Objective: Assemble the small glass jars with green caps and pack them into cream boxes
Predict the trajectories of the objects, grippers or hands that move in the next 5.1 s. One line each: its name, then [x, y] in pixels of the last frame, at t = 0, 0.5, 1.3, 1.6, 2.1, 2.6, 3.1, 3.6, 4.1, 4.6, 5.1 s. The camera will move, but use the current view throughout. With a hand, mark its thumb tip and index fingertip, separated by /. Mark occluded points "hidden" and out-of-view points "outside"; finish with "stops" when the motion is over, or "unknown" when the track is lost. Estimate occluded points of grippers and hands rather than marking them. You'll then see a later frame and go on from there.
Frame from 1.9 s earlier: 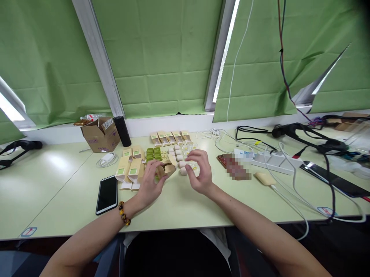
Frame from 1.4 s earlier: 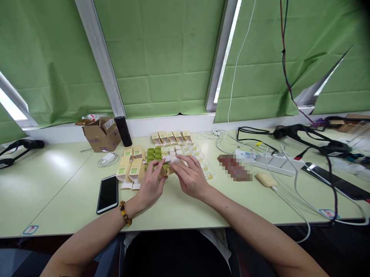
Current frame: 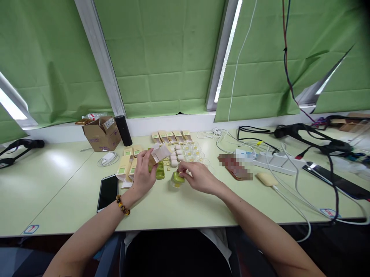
cream cardboard box with green label: [158, 156] [161, 157] [164, 156] [166, 154] [166, 156] [166, 156] [167, 155] [167, 158] [171, 159] [163, 163] [151, 137]
small clear glass jar: [176, 183] [177, 191] stops
green jar cap: [178, 178] [177, 185] stops
left hand: [155, 164]/[153, 149] [157, 161]/[152, 153] [155, 160]/[155, 152] [162, 169]/[158, 153] [163, 169]/[159, 156] [164, 174]/[159, 156] [161, 169]/[163, 158] [170, 176]/[161, 159] [165, 169]/[166, 166] [150, 169]/[149, 167] [143, 143]/[142, 145]
right hand: [182, 172]/[181, 175] [177, 170]/[176, 168] [169, 161]/[165, 158] [171, 159]/[168, 156] [168, 163]/[167, 156] [169, 162]/[168, 156] [170, 159]/[169, 157] [169, 161]/[168, 157] [170, 161]/[174, 156] [177, 159]/[179, 152] [180, 164]/[179, 161]

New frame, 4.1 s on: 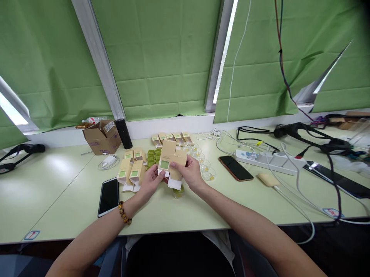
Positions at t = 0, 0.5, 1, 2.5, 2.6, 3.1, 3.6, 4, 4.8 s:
cream cardboard box with green label: [172, 162] [163, 166] [151, 140] stops
small clear glass jar: [178, 194] [178, 194] [178, 194] [178, 194] [178, 194] [176, 191] [168, 176] [170, 165] [176, 162]
green jar cap: [179, 190] [179, 190] [179, 190] [179, 190] [179, 190] [176, 185] [166, 171] [165, 164] [156, 163]
left hand: [166, 171]/[167, 168] [150, 172]/[150, 170] [143, 145]/[142, 148] unknown
right hand: [171, 163]/[174, 158] [177, 161]/[179, 154] [181, 166]/[180, 163] [183, 171]/[181, 169] [184, 177]/[182, 173] [177, 197]/[174, 183] [166, 180]/[164, 167] [166, 175]/[170, 159] [177, 165]/[180, 161]

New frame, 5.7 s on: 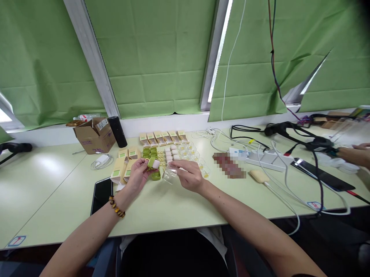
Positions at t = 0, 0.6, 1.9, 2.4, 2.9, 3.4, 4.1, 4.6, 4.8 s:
small clear glass jar: [170, 174] [197, 170] hidden hidden hidden hidden hidden hidden hidden
green jar cap: [151, 163] [151, 162] [151, 162] [155, 170] [160, 165] [170, 154] [163, 161] [158, 167] [159, 167]
white jar insert: [156, 164] [155, 164] [155, 162] [159, 170] [164, 165] [175, 157] [168, 162] [163, 166] [163, 167]
left hand: [150, 160]/[148, 162] [150, 161]/[147, 162] [151, 163]/[150, 162] [156, 167]/[155, 167] [159, 168]/[158, 159] [157, 167]/[155, 157] [156, 166]/[157, 160] [159, 170]/[159, 160] [159, 171]/[161, 161]
right hand: [177, 171]/[167, 170] [193, 163]/[192, 167] [172, 164]/[164, 153] [163, 174]/[156, 165] [165, 170]/[162, 161] [174, 156]/[171, 149] [166, 167]/[165, 157] [166, 169]/[161, 164] [165, 170]/[161, 164]

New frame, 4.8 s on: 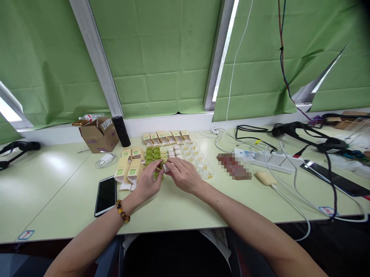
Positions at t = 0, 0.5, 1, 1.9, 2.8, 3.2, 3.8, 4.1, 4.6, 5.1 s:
green jar cap: [162, 167] [160, 168] [159, 168] [162, 164] [150, 165] [149, 166] [149, 166] [150, 166] [151, 166] [165, 167]
white jar insert: [166, 167] [164, 168] [163, 168] [174, 157] [174, 161] [174, 162] [174, 170] [174, 171] [175, 172] hidden
left hand: [162, 170]/[165, 161] [161, 171]/[164, 162] [159, 171]/[165, 163] [161, 168]/[160, 159] [155, 162]/[151, 154] [155, 162]/[151, 153] [156, 162]/[153, 154] [156, 163]/[152, 154] [158, 164]/[154, 154] [165, 173]/[163, 160]
right hand: [169, 170]/[164, 164] [169, 170]/[162, 166] [167, 170]/[161, 165] [174, 159]/[173, 154] [174, 163]/[174, 150] [173, 166]/[173, 159] [175, 172]/[174, 169] [176, 173]/[174, 169] [177, 160]/[174, 157] [168, 172]/[166, 158]

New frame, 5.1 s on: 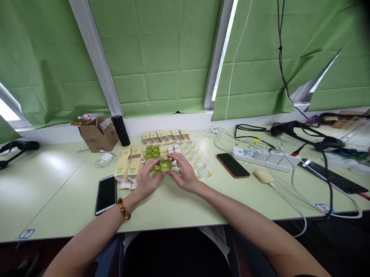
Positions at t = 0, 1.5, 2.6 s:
left hand: [165, 172]/[163, 159] [161, 168]/[161, 168] [159, 168]/[162, 162]
right hand: [168, 171]/[166, 157] [166, 173]/[167, 162] [170, 171]/[165, 165]

